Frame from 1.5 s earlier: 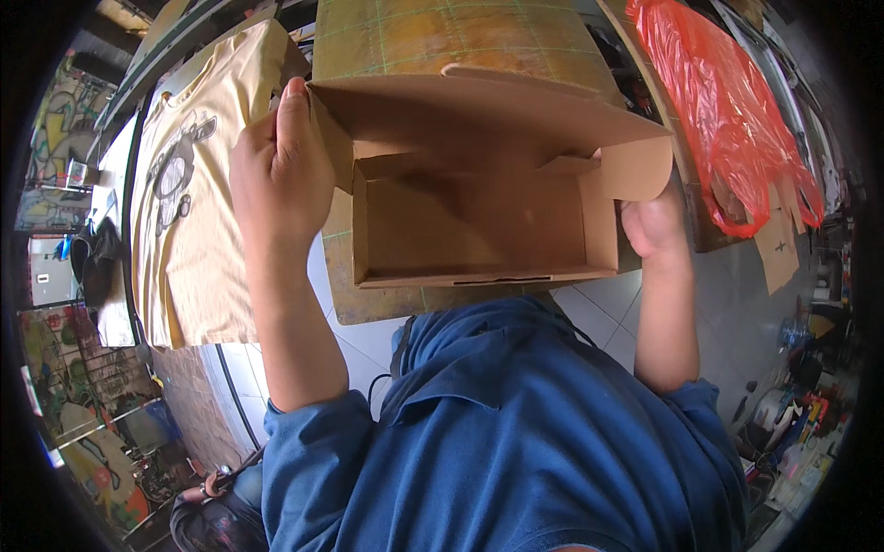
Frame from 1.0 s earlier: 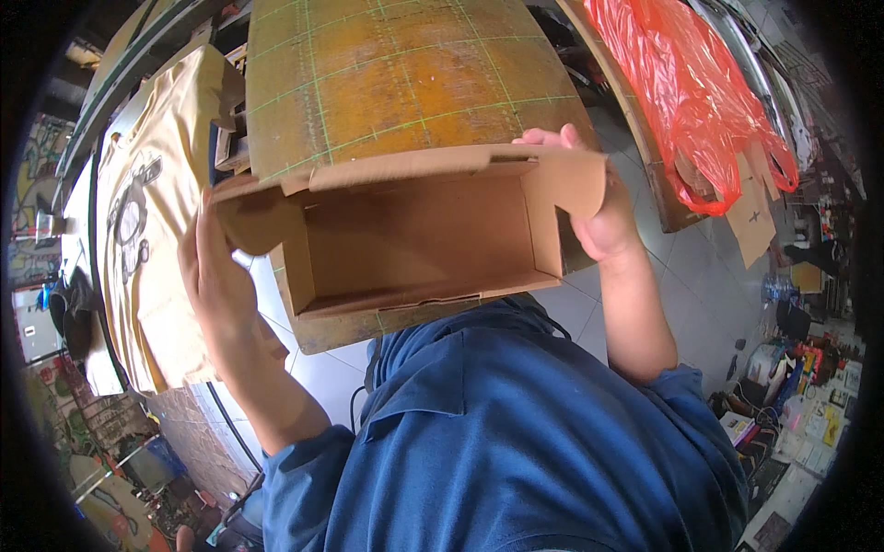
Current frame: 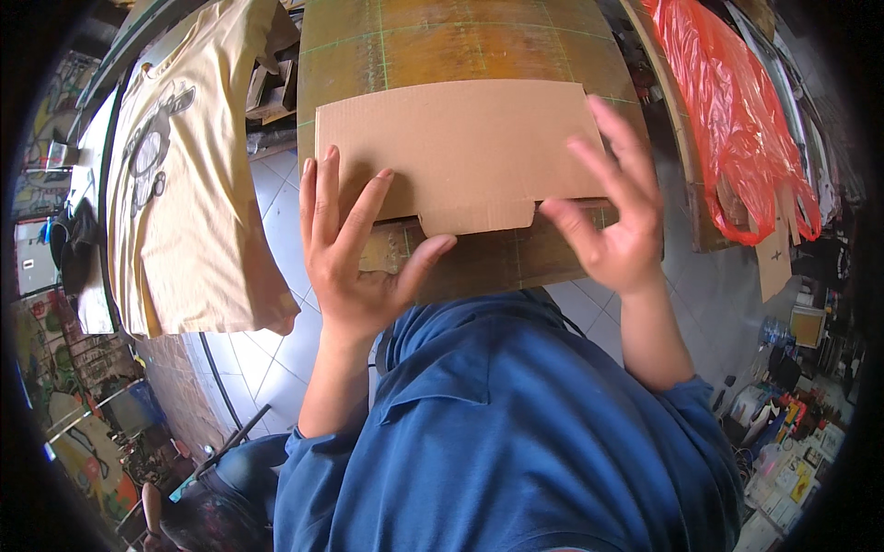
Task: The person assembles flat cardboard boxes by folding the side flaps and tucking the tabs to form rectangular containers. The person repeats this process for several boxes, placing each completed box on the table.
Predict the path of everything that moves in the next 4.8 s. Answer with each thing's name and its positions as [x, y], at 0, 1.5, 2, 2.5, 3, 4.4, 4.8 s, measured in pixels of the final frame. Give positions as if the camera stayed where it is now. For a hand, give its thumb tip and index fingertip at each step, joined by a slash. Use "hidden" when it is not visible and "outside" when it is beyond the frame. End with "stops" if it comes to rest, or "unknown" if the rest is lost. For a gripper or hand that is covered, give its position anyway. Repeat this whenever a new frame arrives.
brown cardboard box: [460, 155] [456, 154] [461, 147] outside outside stops
brown cardboard box: [772, 248] [772, 248] [772, 248] [772, 248] [772, 248] [788, 272] [847, 235]
left hand: [431, 230]/[384, 174] [436, 244]/[429, 209] [397, 252]/[327, 202] outside [348, 47]/[296, 34] [698, 313]/[702, 273] [679, 303]/[680, 260]
right hand: [550, 192]/[573, 138] [535, 225]/[527, 192] [561, 209]/[611, 144] outside [492, 25]/outside [785, 325]/[792, 320] unknown

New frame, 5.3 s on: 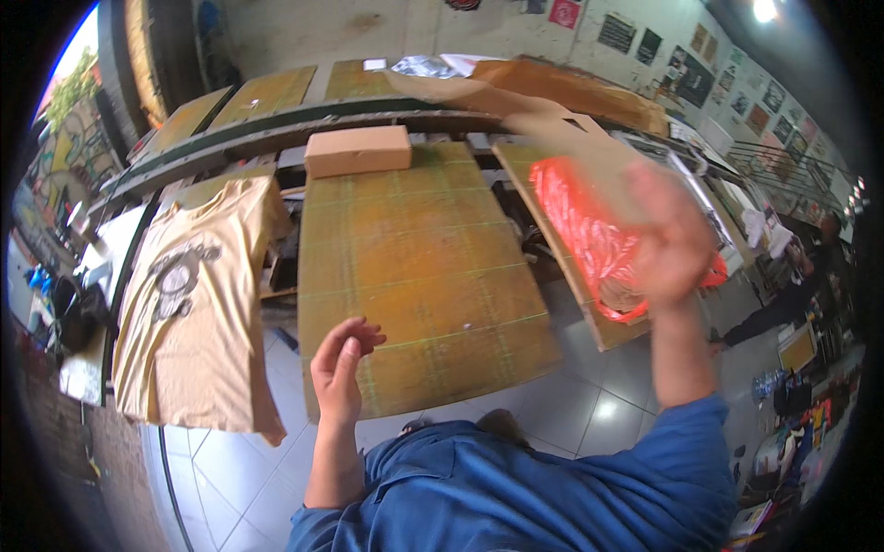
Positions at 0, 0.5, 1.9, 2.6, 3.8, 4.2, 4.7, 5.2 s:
brown cardboard box: [559, 131] [391, 311] [415, 307] [416, 285] [420, 296] [417, 288] [433, 295] [431, 294]
left hand: [359, 347]/[362, 324] [307, 399]/[306, 360] [352, 358]/[357, 346] [338, 353]/[353, 327] [360, 351]/[358, 340] [357, 367]/[362, 327] [352, 367]/[354, 331] [350, 366]/[349, 333]
right hand: [644, 210]/[634, 184] [454, 408]/[437, 388] [479, 401]/[480, 391] [474, 347]/[480, 329] [487, 378]/[493, 362] [483, 346]/[490, 328] [548, 316]/[550, 316] [540, 349]/[536, 332]

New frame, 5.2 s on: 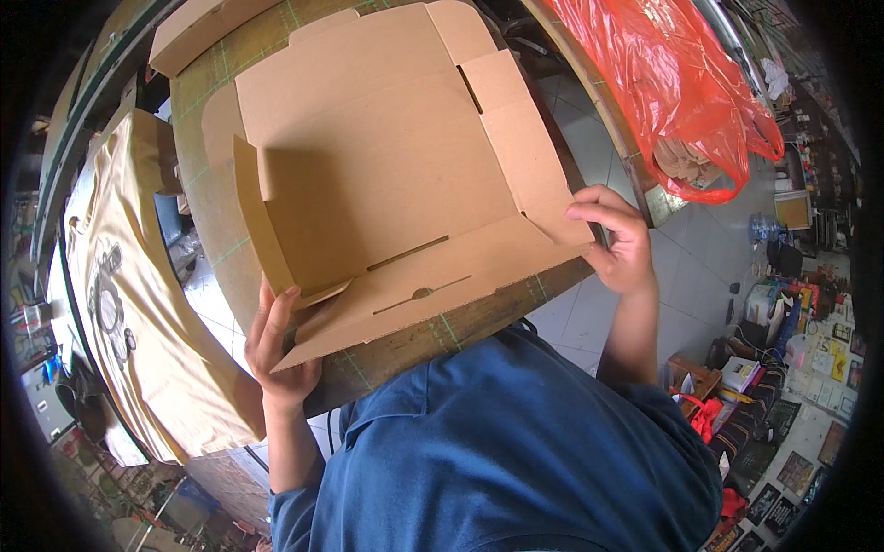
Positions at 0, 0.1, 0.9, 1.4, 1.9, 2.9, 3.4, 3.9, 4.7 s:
brown cardboard box: [387, 179] [387, 178] [381, 177] [372, 178] [368, 173] [373, 148] [378, 161] [368, 182] [377, 192]
left hand: [311, 322]/[289, 285] [313, 323]/[290, 288] [305, 328]/[291, 292] [314, 333]/[282, 294] [309, 304]/[234, 280] [328, 288]/[320, 270] [369, 276]/[368, 265] [340, 318]/[318, 277] [291, 198]/[246, 187]
right hand: [572, 235]/[567, 213] [568, 226]/[569, 208] [551, 224]/[552, 204] [562, 229]/[544, 199] [519, 218]/[558, 158] [505, 221]/[522, 137] [476, 241]/[453, 230] [500, 265]/[491, 222] [472, 143]/[466, 140]

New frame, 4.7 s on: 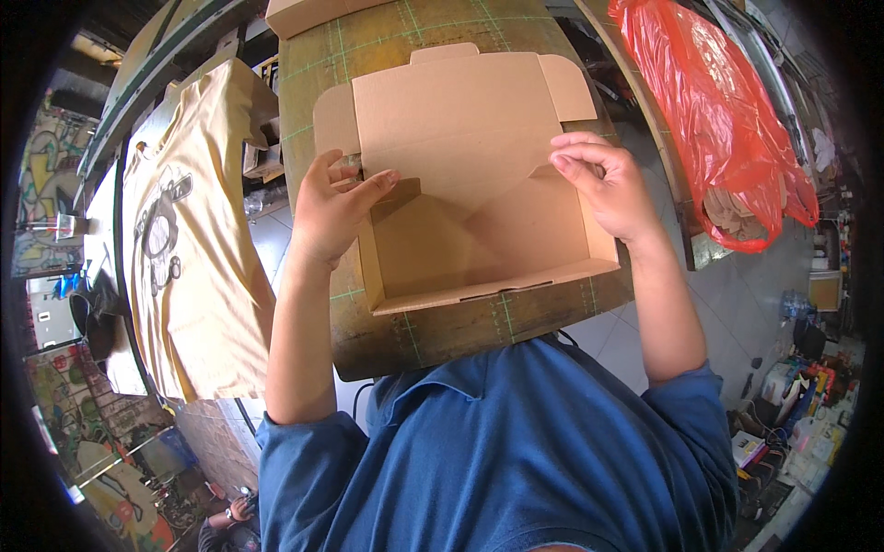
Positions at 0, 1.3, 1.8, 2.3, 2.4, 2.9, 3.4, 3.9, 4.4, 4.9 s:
brown cardboard box: [470, 186] [497, 308] [492, 293] [496, 333] [494, 315] [511, 233] [512, 247] stops
left hand: [392, 172]/[342, 155] [354, 283]/[376, 261] [338, 277]/[351, 232] [333, 346]/[345, 262] [327, 321]/[340, 250] [380, 245]/[373, 202] [500, 315]/[446, 265] [503, 302]/[457, 275] [499, 315]/[494, 305] [473, 318]/[390, 286]
right hand: [557, 162]/[552, 159] [682, 219]/[607, 238] [640, 244]/[618, 197] [648, 292]/[621, 242] [646, 280]/[616, 225] [608, 214]/[602, 172] [577, 304]/[593, 252] [565, 294]/[575, 267] [569, 299]/[566, 289] [573, 288]/[622, 223]

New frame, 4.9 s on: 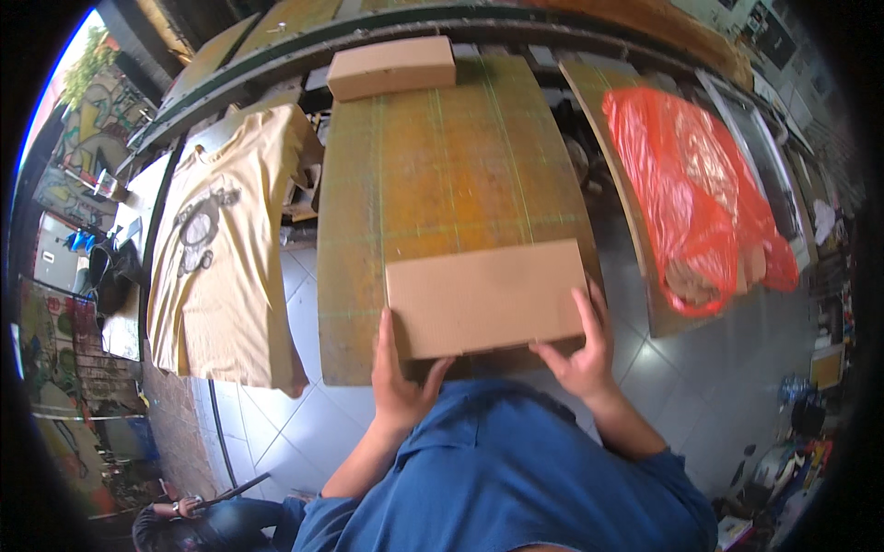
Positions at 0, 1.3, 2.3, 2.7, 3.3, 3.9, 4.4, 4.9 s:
brown cardboard box: [486, 298] [341, 40] stops
brown cardboard box: hidden [789, 274] [773, 296] [754, 300] [744, 366] [749, 457] [604, 199] [401, 228]
left hand: [445, 352]/[383, 309] [466, 214]/[431, 168] [689, 274]/[684, 262] [694, 321]/[713, 294] [675, 305]/[680, 287] [713, 402]/[714, 392] [443, 284]/[433, 222] [404, 364]/[414, 356]
right hand: [534, 339]/[576, 284] [722, 278]/[738, 240] [764, 308]/[762, 303] [744, 323]/[751, 316] [779, 417]/[791, 408] unknown

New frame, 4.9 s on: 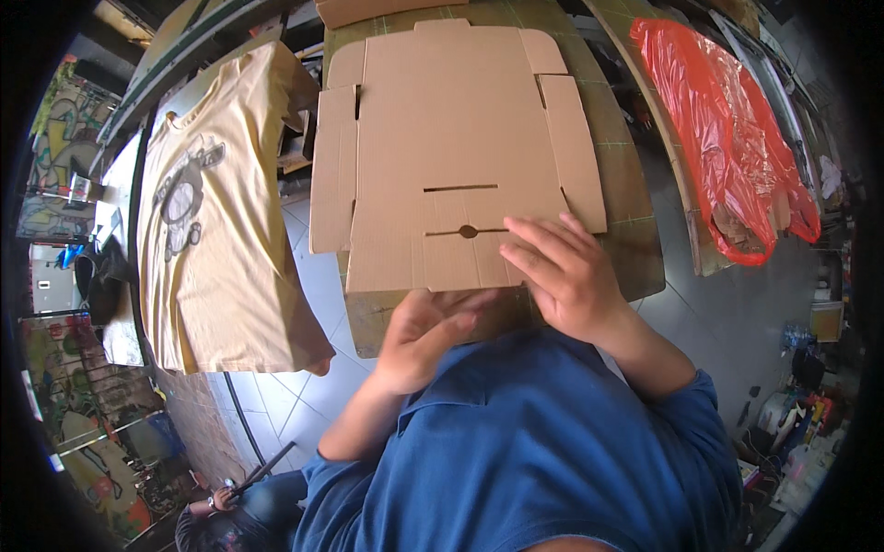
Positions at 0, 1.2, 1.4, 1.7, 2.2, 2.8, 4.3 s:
brown cardboard box: [456, 152] [468, 199] [467, 183] [473, 172] [493, 174] [475, 168] [505, 219]
left hand: [456, 322]/[467, 310] [390, 281]/[386, 258] [405, 305]/[390, 261] [402, 277]/[391, 263] [394, 285]/[380, 266] [394, 275]/[350, 238] [428, 283]/[411, 261]
right hand: [531, 284]/[510, 250] [572, 302]/[560, 297] [578, 260]/[566, 252] [599, 217]/[595, 180] [628, 237]/[626, 224] [593, 254]/[624, 189] [609, 255]/[616, 220]

